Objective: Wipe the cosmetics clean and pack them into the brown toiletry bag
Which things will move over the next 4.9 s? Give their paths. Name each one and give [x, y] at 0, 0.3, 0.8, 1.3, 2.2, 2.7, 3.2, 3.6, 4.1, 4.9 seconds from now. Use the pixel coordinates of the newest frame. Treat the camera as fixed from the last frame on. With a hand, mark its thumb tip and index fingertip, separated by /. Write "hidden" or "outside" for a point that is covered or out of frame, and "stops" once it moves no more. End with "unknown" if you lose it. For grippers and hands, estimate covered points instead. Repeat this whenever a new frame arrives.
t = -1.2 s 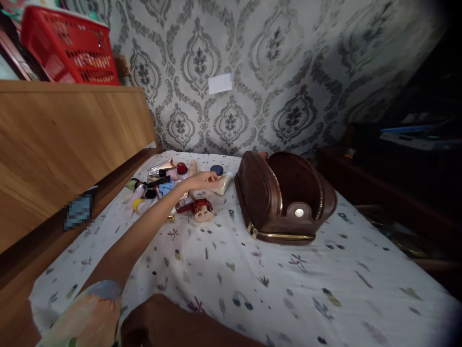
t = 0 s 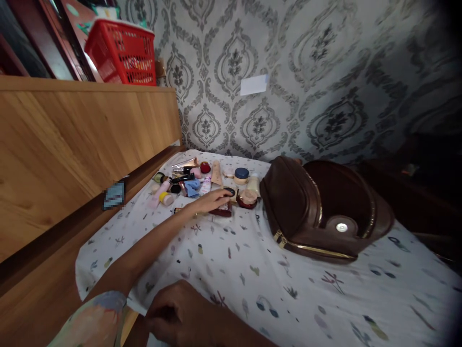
light blue cloth: [192, 188] [194, 182] [187, 176] [195, 193] [166, 205] [172, 198] [197, 206] [203, 218] [200, 217] [199, 213]
left hand: [225, 197]/[229, 194] [197, 190]/[200, 187] [187, 176]/[191, 171] [197, 190]/[196, 187] [159, 200]/[167, 198] [166, 188]/[175, 185] [203, 205]/[211, 206] [216, 221]/[227, 223] stops
right hand: [154, 330]/[146, 340] [157, 330]/[147, 342] [155, 330]/[145, 338] [154, 328]/[142, 336] [150, 329]/[142, 334] [148, 334]/[143, 334] [148, 333]/[144, 333] [151, 328]/[149, 319] [225, 231]/[221, 240] [244, 206]/[241, 197]

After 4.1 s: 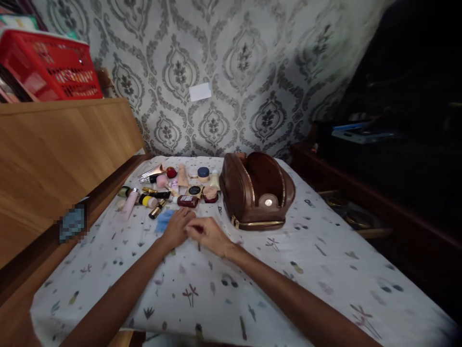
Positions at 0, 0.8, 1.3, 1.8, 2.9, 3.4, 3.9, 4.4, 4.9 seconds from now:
light blue cloth: [167, 222] [169, 219] [170, 220] [175, 221] [183, 215] [182, 219] [189, 216] [186, 215] [185, 218]
red jar with rose-gold lid: [210, 195] [208, 195] [211, 195] [213, 194] [205, 218] [203, 219] [203, 220] [203, 222] [193, 228]
left hand: [189, 223]/[195, 221] [186, 223]/[193, 220] [188, 220]/[195, 211] [193, 222]/[193, 218] [180, 208]/[185, 201] [198, 219]/[196, 206] [197, 219]/[190, 213] [192, 224]/[198, 217] [184, 212]/[185, 220]
right hand: [187, 229]/[186, 237] [206, 202]/[203, 194] [206, 203]/[213, 188] [207, 203]/[214, 189] [194, 227]/[200, 208] [196, 227]/[196, 212] [196, 228]/[198, 212] [197, 229]/[198, 211] [195, 232]/[187, 218]

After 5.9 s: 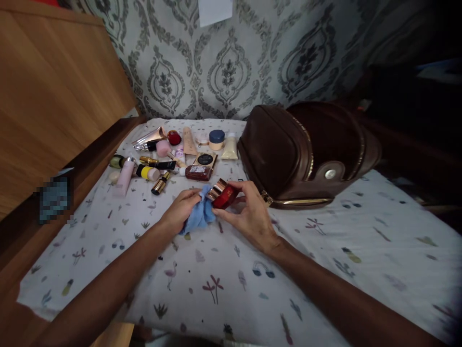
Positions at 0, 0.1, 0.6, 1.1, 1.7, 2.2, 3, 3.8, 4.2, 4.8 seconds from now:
light blue cloth: [200, 213] [202, 214] [207, 208] [211, 201] [210, 203] [205, 200] [202, 225] [197, 207] [199, 202] [203, 203]
red jar with rose-gold lid: [223, 194] [226, 193] [228, 195] [226, 199] [223, 196] [221, 199] [228, 194] [222, 201] [221, 205] [228, 197]
left hand: [210, 193]/[211, 198] [211, 194]/[212, 199] [216, 198]/[208, 209] [219, 204]/[218, 187] [202, 201]/[217, 194] [215, 205]/[217, 183] [196, 205]/[208, 207] [194, 201]/[194, 196] [200, 202]/[207, 194] [210, 197]/[212, 189]
right hand: [214, 207]/[226, 186] [216, 205]/[229, 185] [220, 205]/[226, 186] [219, 209]/[219, 183] [216, 206]/[224, 181] [217, 209]/[221, 181] [229, 190]/[238, 176] [214, 213]/[219, 184] [210, 221]/[216, 190] [213, 211]/[226, 183]

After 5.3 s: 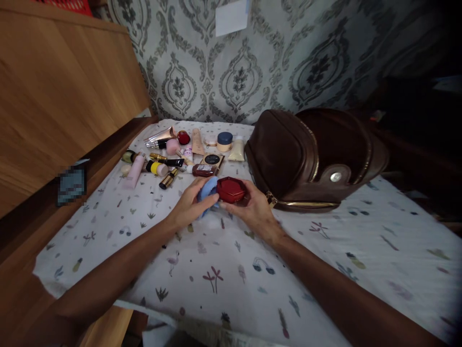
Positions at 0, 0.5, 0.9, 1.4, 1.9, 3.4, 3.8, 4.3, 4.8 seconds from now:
light blue cloth: [209, 191] [208, 197] [208, 194] [210, 197] [216, 201] [211, 199] [208, 195] [211, 193] [204, 199]
red jar with rose-gold lid: [232, 191] [230, 192] [228, 190] [233, 192] [233, 195] [229, 197] [225, 201] [228, 199] [222, 202]
left hand: [219, 193]/[221, 181] [215, 190]/[218, 188] [208, 190]/[216, 178] [212, 194]/[216, 191] [214, 198]/[222, 195] [206, 196]/[217, 192] [207, 196]/[215, 190] [213, 194]/[224, 186] [212, 191]/[218, 187]
right hand: [217, 203]/[227, 182] [217, 204]/[228, 185] [219, 202]/[229, 179] [221, 198]/[235, 181] [223, 201]/[233, 179] [222, 207]/[225, 186] [220, 212]/[224, 191] [220, 210]/[225, 191] [223, 207]/[218, 193]

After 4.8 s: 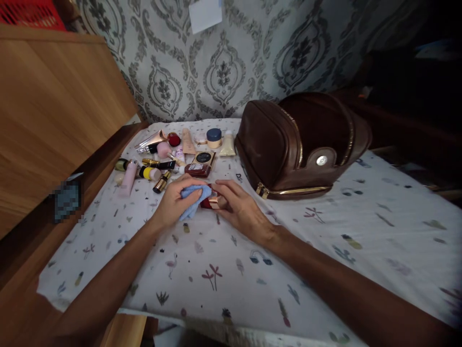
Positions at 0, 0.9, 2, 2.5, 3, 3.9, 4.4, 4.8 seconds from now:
red jar with rose-gold lid: [213, 200] [209, 205] [209, 201] [212, 196] [215, 192] [213, 195] [219, 188] [223, 190]
left hand: [201, 190]/[208, 185] [200, 190]/[204, 190] [199, 193]/[205, 193] [201, 187]/[202, 190] [203, 192]/[204, 189] [199, 184]/[199, 182] [206, 192]/[206, 191] [202, 188]/[203, 185]
right hand: [215, 204]/[207, 191] [205, 215]/[204, 191] [212, 197]/[213, 190] [213, 192]/[217, 185] [217, 187]/[221, 182] [216, 192]/[218, 183] [217, 189]/[226, 176] [216, 198]/[220, 174]

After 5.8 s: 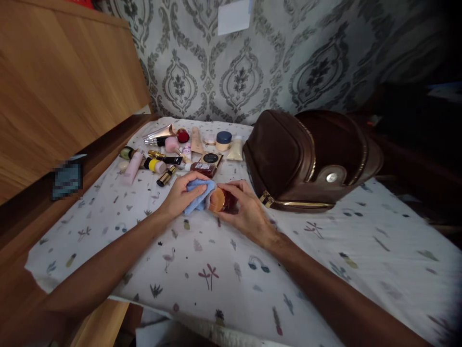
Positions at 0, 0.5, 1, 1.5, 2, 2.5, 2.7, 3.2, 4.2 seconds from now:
light blue cloth: [199, 195] [213, 197] [203, 193] stops
left hand: [207, 186]/[209, 183] [217, 198]/[226, 197] [204, 193]/[212, 193] [207, 188]/[215, 184] [206, 187]/[214, 184] [207, 187]/[213, 183] [210, 186]/[213, 184] [209, 186]/[212, 185] [210, 186]/[216, 185]
right hand: [214, 209]/[214, 186] [215, 209]/[214, 184] [215, 207]/[218, 185] [215, 207]/[217, 184] [214, 210]/[215, 185] [212, 211]/[216, 187] [212, 210]/[216, 189] [212, 209]/[217, 190] [220, 204]/[224, 184]

